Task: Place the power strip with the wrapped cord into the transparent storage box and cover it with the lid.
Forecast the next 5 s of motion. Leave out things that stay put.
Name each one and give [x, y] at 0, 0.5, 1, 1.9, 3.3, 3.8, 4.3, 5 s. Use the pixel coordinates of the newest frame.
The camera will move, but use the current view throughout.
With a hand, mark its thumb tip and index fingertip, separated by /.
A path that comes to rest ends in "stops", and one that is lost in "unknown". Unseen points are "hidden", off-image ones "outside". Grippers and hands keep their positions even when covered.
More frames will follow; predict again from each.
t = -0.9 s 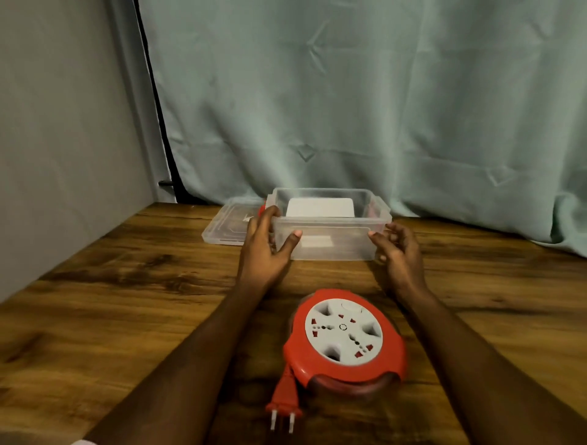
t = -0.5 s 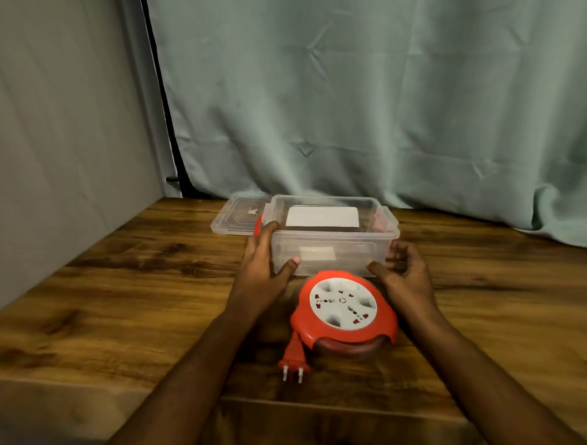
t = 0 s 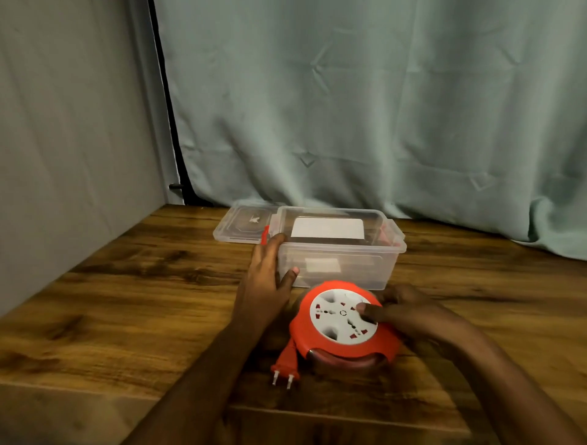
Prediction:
red and white round power strip: [344, 322] [376, 187] [334, 222] [333, 246] stops
transparent box lid: [246, 222] [246, 222] [246, 222] [246, 222] [318, 211] [326, 224] [332, 225] [333, 228]
left hand: [297, 267]/[284, 233] [299, 261]/[282, 231] [291, 268]/[283, 231] [285, 268]/[272, 221] [253, 178]/[256, 178] [286, 214]/[278, 210] [276, 212]/[281, 214] [274, 218]/[276, 210]
right hand: [357, 312]/[359, 312] [388, 167]/[393, 127] [352, 210]/[360, 208] [379, 229]/[399, 225] [412, 234]/[395, 227] [397, 229]/[394, 224] [402, 235]/[402, 225] [404, 227]/[404, 219]

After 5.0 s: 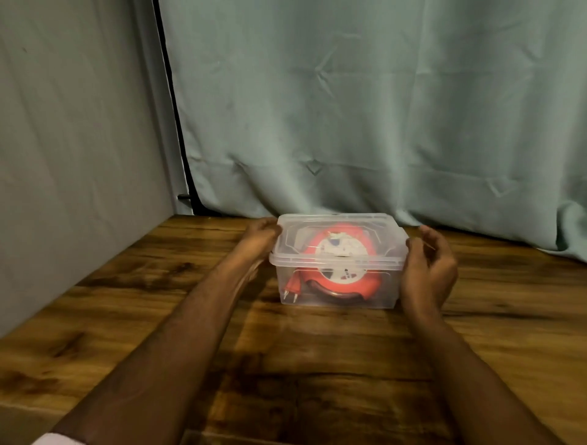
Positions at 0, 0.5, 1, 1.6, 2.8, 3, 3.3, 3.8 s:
red and white round power strip: [340, 261] [340, 261] [340, 261] [340, 261] [339, 255] [334, 236] [333, 218] [339, 212]
transparent storage box: [339, 270] [339, 270] [339, 270] [339, 270] [338, 264] [333, 244] [333, 224] [341, 219]
transparent box lid: [339, 239] [342, 241] [342, 240] [338, 241] [338, 235] [333, 219] [333, 203] [342, 195]
left hand: [279, 229]/[281, 220] [276, 218]/[282, 223] [279, 216]/[284, 218] [282, 216]/[277, 225] [300, 272]/[300, 246] [301, 242]/[305, 228] [301, 225]/[307, 216] [320, 190]/[302, 158]
right hand: [415, 237]/[416, 228] [382, 217]/[384, 230] [378, 228]/[384, 244] [395, 221]/[413, 219] [382, 283]/[382, 268] [368, 250]/[368, 232] [370, 230]/[366, 221] [367, 190]/[383, 166]

